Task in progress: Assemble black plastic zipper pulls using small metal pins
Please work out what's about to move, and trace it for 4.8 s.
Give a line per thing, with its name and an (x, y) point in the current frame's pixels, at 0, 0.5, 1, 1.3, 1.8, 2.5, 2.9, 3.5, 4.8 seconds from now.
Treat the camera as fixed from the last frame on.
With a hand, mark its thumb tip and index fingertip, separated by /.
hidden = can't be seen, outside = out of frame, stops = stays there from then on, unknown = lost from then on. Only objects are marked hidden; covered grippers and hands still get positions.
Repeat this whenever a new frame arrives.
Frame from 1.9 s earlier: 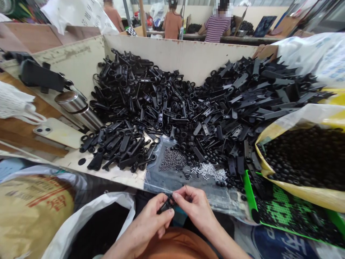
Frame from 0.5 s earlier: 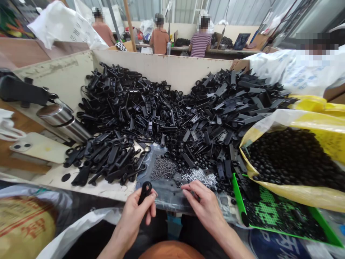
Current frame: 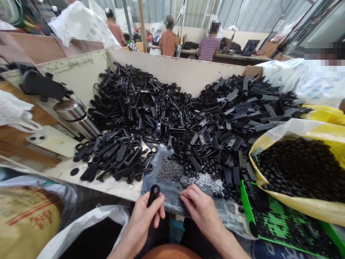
black plastic zipper pull: (153, 195) (161, 200) (164, 197) (167, 199) (171, 205) (171, 203) (172, 200) (171, 197) (168, 203)
small metal pin: hidden (173, 201) (176, 202) (178, 206) (177, 207) (175, 202) (175, 204) hidden (174, 206)
left hand: (166, 194)/(164, 200) (174, 198)/(171, 204) (178, 199)/(174, 206) (179, 199)/(175, 205) (178, 222)/(177, 201) (175, 217)/(175, 202) (174, 214)/(177, 201) (172, 209)/(175, 199) (176, 201)/(175, 204)
right hand: (183, 194)/(180, 199) (175, 199)/(173, 203) (178, 201)/(174, 201) (180, 205)/(176, 203) (181, 205)/(177, 203) (177, 201)/(175, 207) (177, 200)/(174, 204) (175, 198)/(172, 202) (179, 216)/(171, 205)

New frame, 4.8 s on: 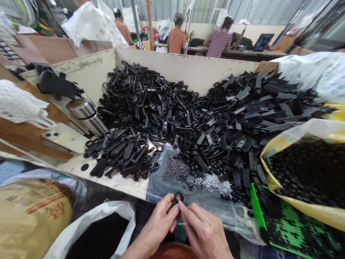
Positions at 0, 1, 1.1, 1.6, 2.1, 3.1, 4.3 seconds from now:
black plastic zipper pull: (175, 201) (175, 200) (176, 200) (175, 199) (174, 197) (168, 193) (167, 194)
left hand: (182, 200)/(181, 204) (182, 199)/(181, 203) (182, 199)/(181, 203) (182, 198)/(181, 202) (182, 196)/(181, 198) (168, 192)/(169, 191) (180, 192)/(179, 197)
right hand: (185, 215)/(177, 204) (194, 211)/(180, 201) (193, 211)/(180, 200) (192, 210)/(180, 201) (191, 205)/(182, 198) (196, 190)/(191, 190) (183, 192)/(180, 197)

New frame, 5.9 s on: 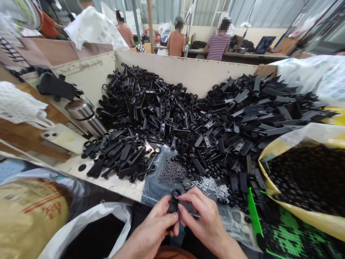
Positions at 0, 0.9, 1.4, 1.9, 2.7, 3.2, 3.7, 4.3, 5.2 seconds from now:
black plastic zipper pull: (174, 204) (173, 201) (171, 200) (168, 196) (168, 196) (168, 193) (169, 191) (176, 189) (163, 186)
small metal pin: (178, 199) (176, 203) (175, 209) (176, 200) (174, 199) (171, 200) hidden hidden hidden
left hand: (180, 213)/(176, 197) (176, 207)/(179, 206) (175, 202)/(179, 201) (173, 196)/(176, 194) (173, 195)/(175, 195) unknown
right hand: (183, 204)/(179, 201) (181, 206)/(175, 205) (181, 211)/(172, 203) (187, 211)/(176, 200) (186, 207)/(175, 199) (180, 209)/(172, 200) (167, 213)/(166, 225) (215, 188)/(204, 181) (190, 189)/(191, 192)

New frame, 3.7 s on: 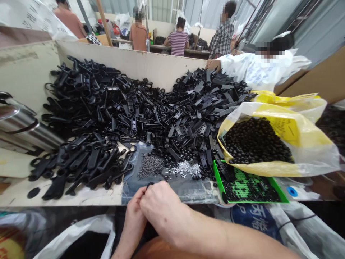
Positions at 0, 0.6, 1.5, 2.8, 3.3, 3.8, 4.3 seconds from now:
black plastic zipper pull: (149, 186) (153, 181) (140, 183) (156, 190) (159, 196) (159, 197) (160, 194)
left hand: (151, 201)/(151, 194) (154, 179)/(154, 180) (143, 186)/(144, 175) (154, 197)/(157, 190) (158, 201)/(161, 200) (159, 206)/(162, 211) (160, 204)/(162, 204)
right hand: (149, 207)/(148, 217) (186, 169)/(177, 167) (165, 176)/(168, 180) (154, 194)/(157, 190) (158, 198)/(161, 200) (157, 200)/(162, 202) (158, 195)/(162, 196)

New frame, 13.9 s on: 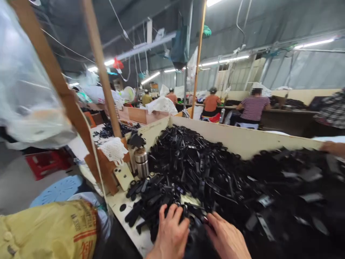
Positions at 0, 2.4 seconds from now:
right hand: (211, 224)/(203, 222) (185, 217)/(185, 211)

